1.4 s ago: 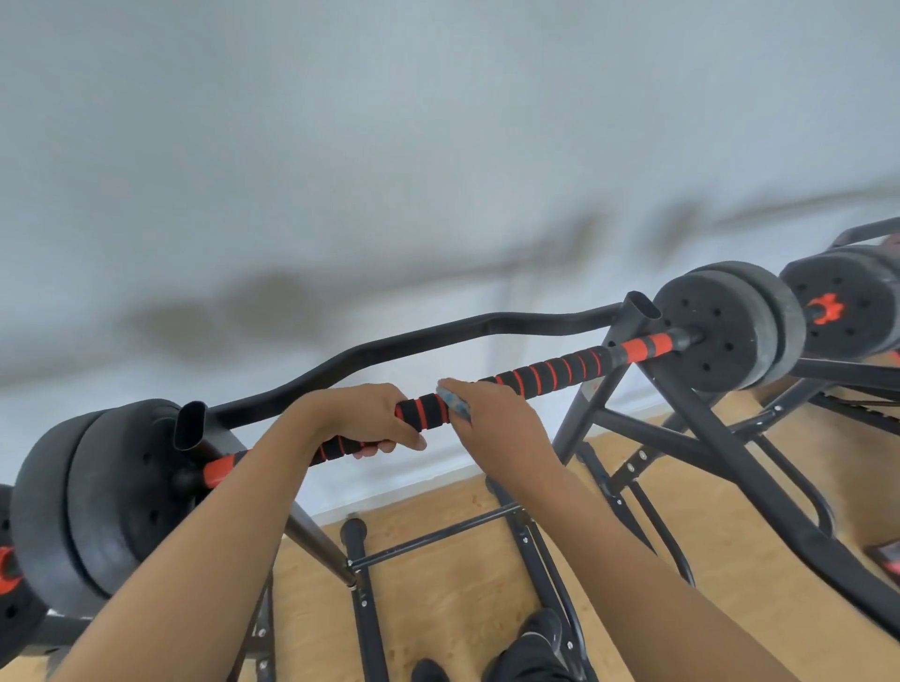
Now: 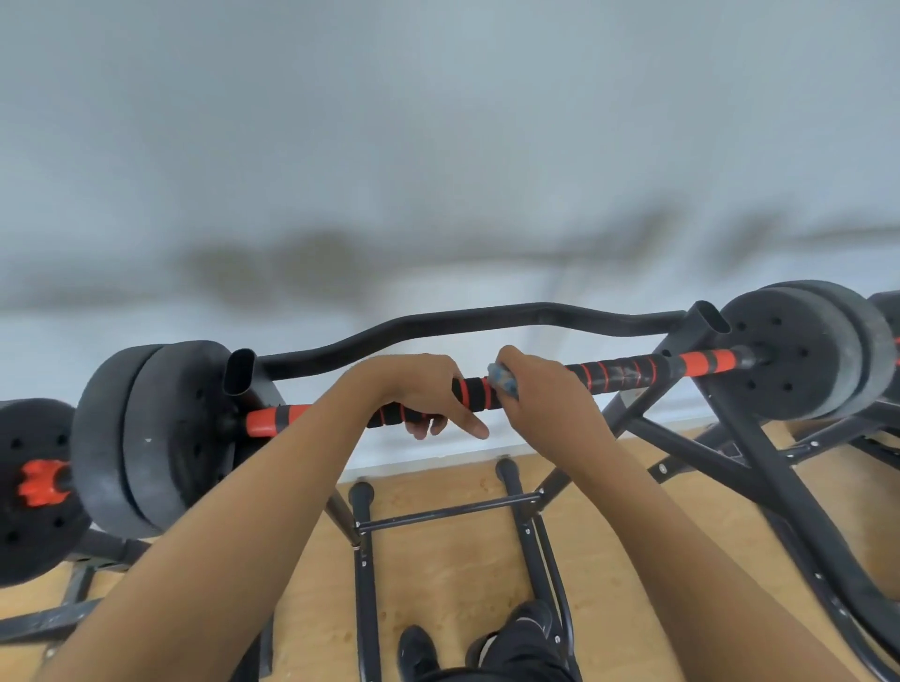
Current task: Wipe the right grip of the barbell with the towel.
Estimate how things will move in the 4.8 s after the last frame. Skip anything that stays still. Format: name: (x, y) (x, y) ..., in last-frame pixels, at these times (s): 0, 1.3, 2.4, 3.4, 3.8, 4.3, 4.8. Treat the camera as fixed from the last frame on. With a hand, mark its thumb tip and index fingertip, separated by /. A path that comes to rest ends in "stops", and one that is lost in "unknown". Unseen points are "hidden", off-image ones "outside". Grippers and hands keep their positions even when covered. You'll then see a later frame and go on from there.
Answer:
small blue-grey towel: (503, 380) (513, 363) (516, 434) (490, 393) (538, 424) (513, 366) (524, 392)
black and red barbell with grey plates: (475, 394) (477, 393) (483, 392) (476, 392) (481, 392) (485, 393) (496, 395)
left hand: (490, 426)/(458, 412) (485, 413)/(456, 389) (472, 419)/(461, 395) (470, 415)/(458, 397) (468, 417)/(459, 398) (482, 392)/(463, 385) (498, 419)/(470, 420)
right hand: (499, 378)/(504, 376) (507, 364)/(509, 355) (510, 433)/(507, 424) (501, 403)/(487, 387) (518, 417)/(523, 414) (506, 365)/(513, 382) (517, 386)/(507, 385)

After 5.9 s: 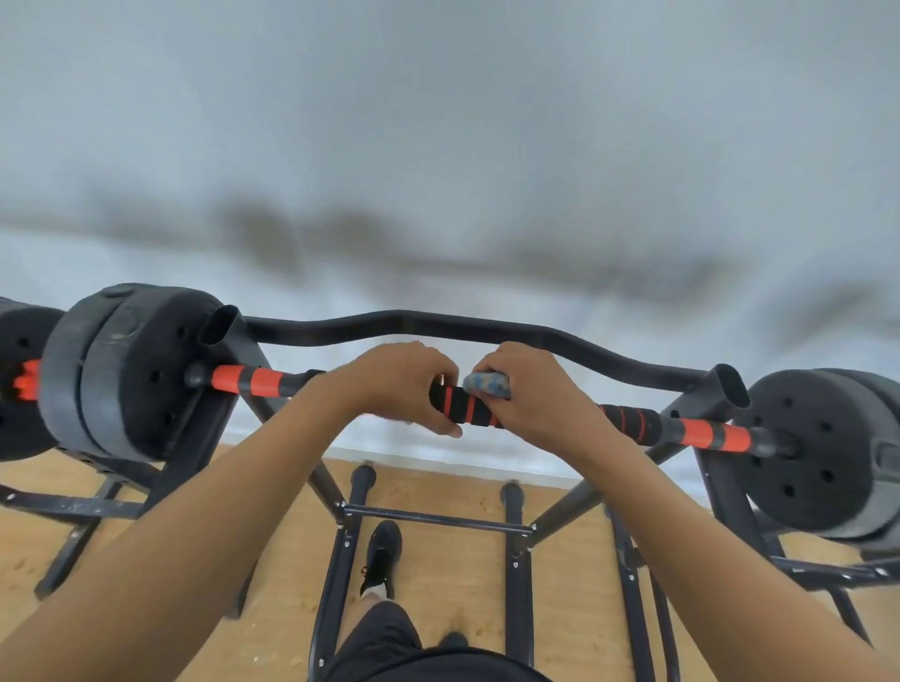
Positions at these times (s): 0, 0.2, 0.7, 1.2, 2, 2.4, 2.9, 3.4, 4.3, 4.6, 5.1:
small blue-grey towel: (488, 384) (485, 389) (519, 369) (499, 402) (500, 412) (497, 398) (502, 371) (496, 417) (527, 387) (513, 379) (527, 398)
left hand: (458, 424)/(445, 398) (454, 402)/(442, 393) (451, 418)/(444, 401) (452, 432)/(450, 412) (459, 435)/(446, 418) (460, 397)/(444, 389) (451, 424)/(444, 408) (467, 428)/(451, 422) (447, 421)/(438, 411) (452, 422)/(440, 407) (461, 425)/(443, 404)
right hand: (474, 389)/(471, 383) (472, 389)/(470, 391) (507, 359)/(515, 377) (494, 404)/(486, 392) (496, 416)/(479, 407) (499, 405)/(487, 406) (503, 363)/(521, 390) (495, 411)/(483, 405) (518, 380)/(523, 400) (522, 377)/(540, 393) (524, 396)/(513, 405)

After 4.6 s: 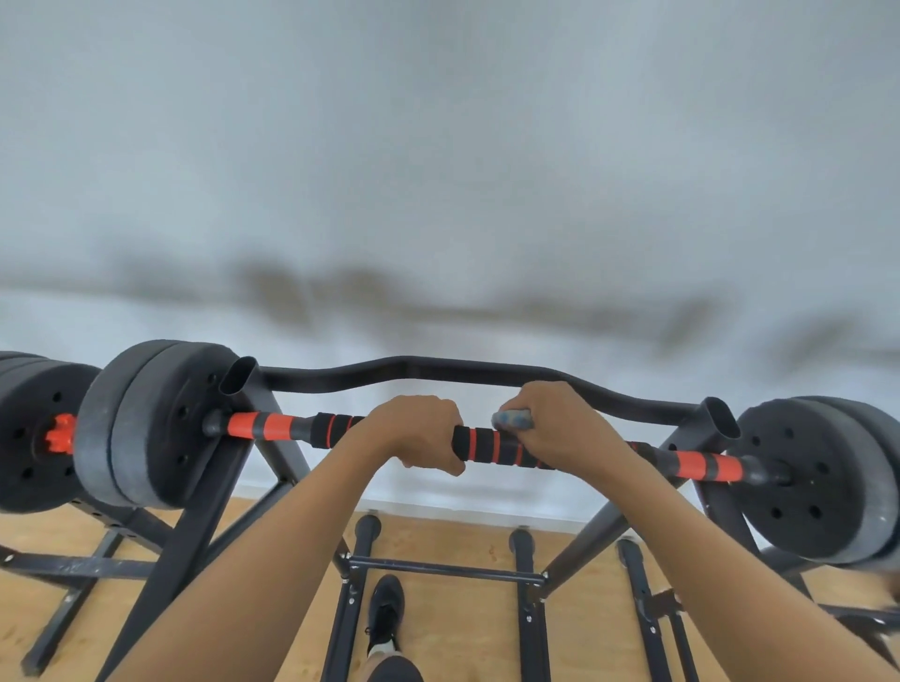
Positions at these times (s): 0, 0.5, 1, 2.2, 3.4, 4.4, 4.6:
small blue-grey towel: (513, 419) (528, 437) (527, 450) (502, 428) (536, 439) (534, 470) (519, 457)
left hand: (458, 464)/(445, 449) (466, 466)/(449, 446) (463, 463)/(446, 445) (463, 462)/(451, 443) (484, 471)/(462, 435) (473, 469)/(459, 451) (469, 458)/(456, 449)
right hand: (522, 417)/(540, 432) (525, 436)/(514, 444) (523, 449)/(509, 452) (500, 425)/(498, 438) (524, 438)/(513, 422) (521, 471)/(520, 458) (508, 456)/(513, 450)

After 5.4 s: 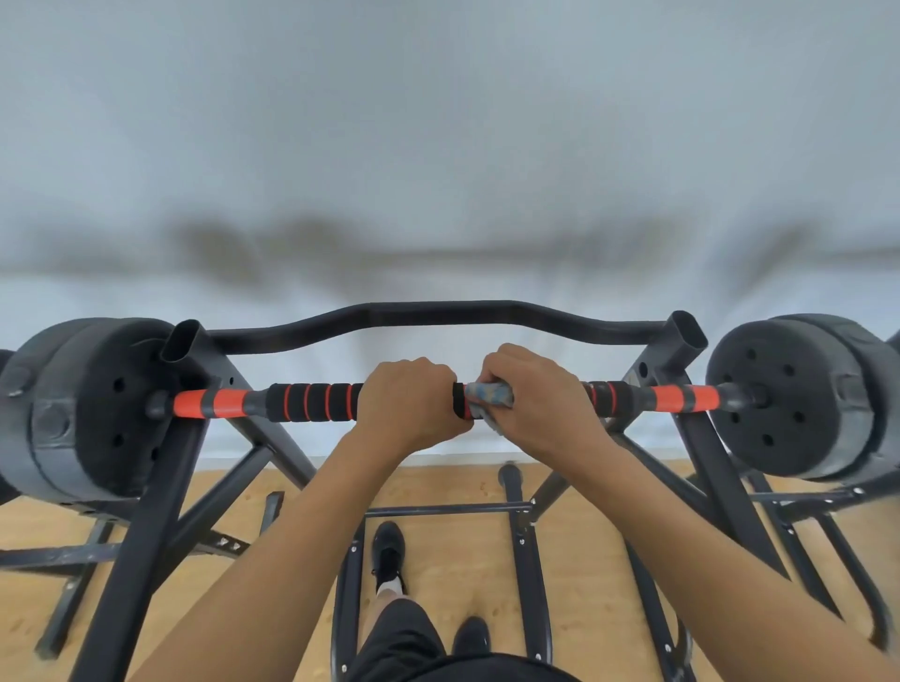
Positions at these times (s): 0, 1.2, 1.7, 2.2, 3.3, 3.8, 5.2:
small blue-grey towel: (488, 397) (475, 396) (514, 397) (477, 391) (519, 375) (480, 405) (484, 434)
black and red barbell with grey plates: (450, 401) (447, 409) (445, 415) (449, 418) (447, 427) (452, 427) (452, 435)
left hand: (468, 396)/(433, 404) (455, 402)/(433, 413) (453, 420)/(441, 392) (456, 413)/(434, 413) (462, 433)/(442, 401) (457, 437)/(437, 432) (471, 427)/(452, 425)
right hand: (478, 401)/(489, 396) (469, 399)/(478, 396) (503, 387)/(510, 393) (476, 386)/(483, 390) (501, 359)/(515, 364) (475, 401)/(485, 405) (489, 437)/(470, 413)

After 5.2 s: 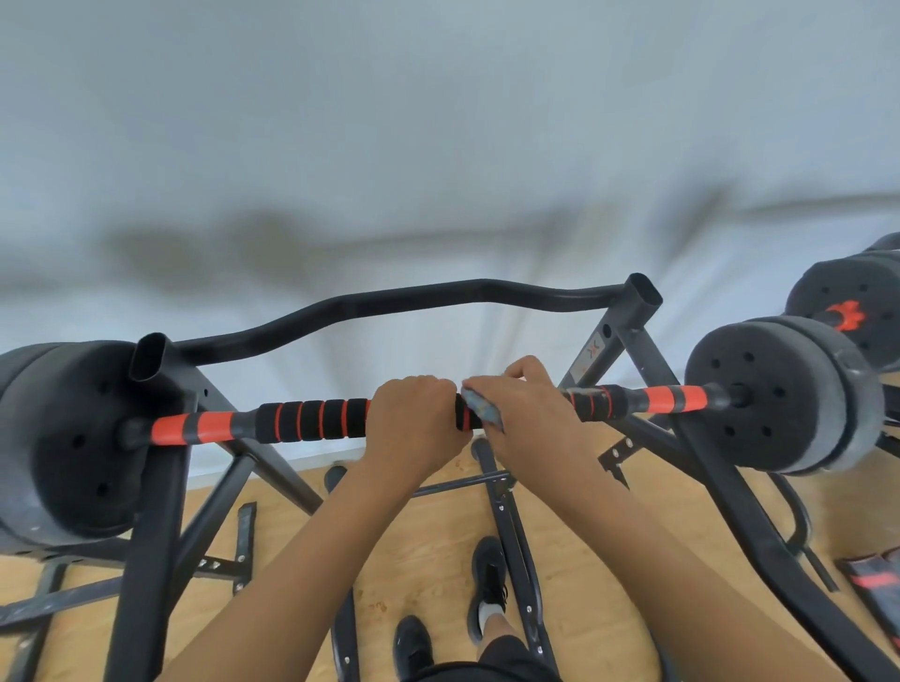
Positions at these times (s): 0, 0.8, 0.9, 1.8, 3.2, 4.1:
small blue-grey towel: (481, 406) (499, 401) (497, 407) (505, 395) (499, 377) (484, 363)
black and red barbell with grey plates: (447, 412) (448, 411) (448, 411) (445, 401) (441, 383) (439, 369)
left hand: (464, 403)/(446, 403) (452, 409)/(445, 396) (449, 410)/(443, 396) (462, 404)/(446, 393) (479, 392)/(455, 375) (461, 364)/(451, 359)
right hand: (486, 408)/(465, 388) (505, 407)/(487, 406) (510, 421)/(482, 394) (522, 400)/(493, 390) (514, 381)/(482, 361) (499, 362)/(475, 334)

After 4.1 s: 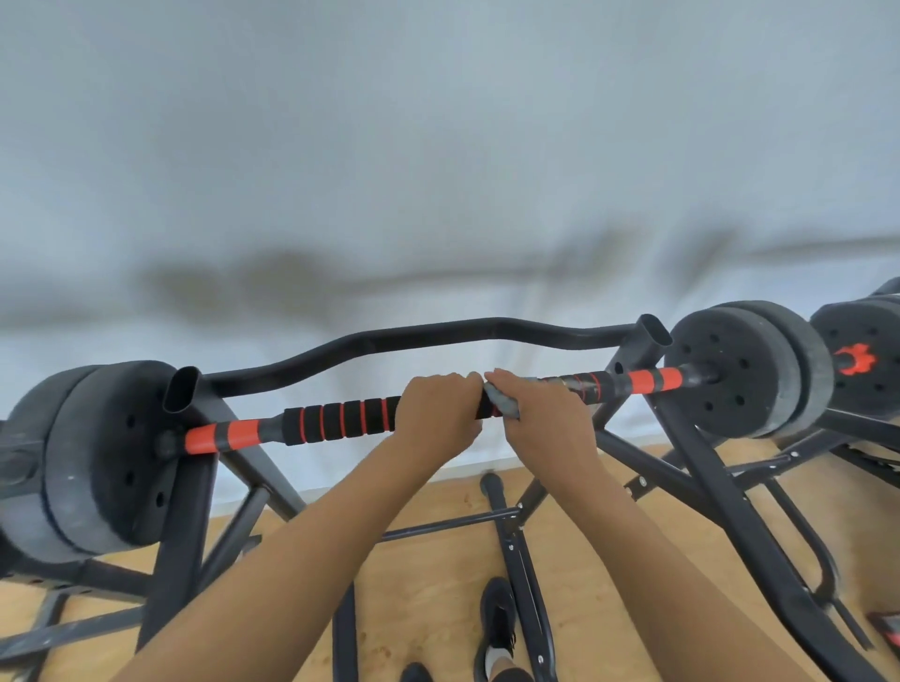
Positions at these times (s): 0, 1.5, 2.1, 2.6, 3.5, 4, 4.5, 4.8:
small blue-grey towel: (501, 401) (528, 419) (531, 404) (560, 417) (543, 367) (541, 417) (524, 377) (527, 400)
left hand: (477, 400)/(467, 395) (467, 428)/(459, 413) (478, 408)/(469, 395) (480, 411)/(470, 398) (456, 410)/(461, 414) (459, 424)/(461, 418) (474, 425)/(466, 410) (492, 443)/(473, 434)
right hand: (515, 400)/(491, 372) (536, 440)/(517, 388) (541, 417)/(516, 383) (548, 420)/(538, 388) (544, 370)/(532, 362) (547, 436)/(533, 404) (529, 385)/(515, 366) (536, 412)/(516, 382)

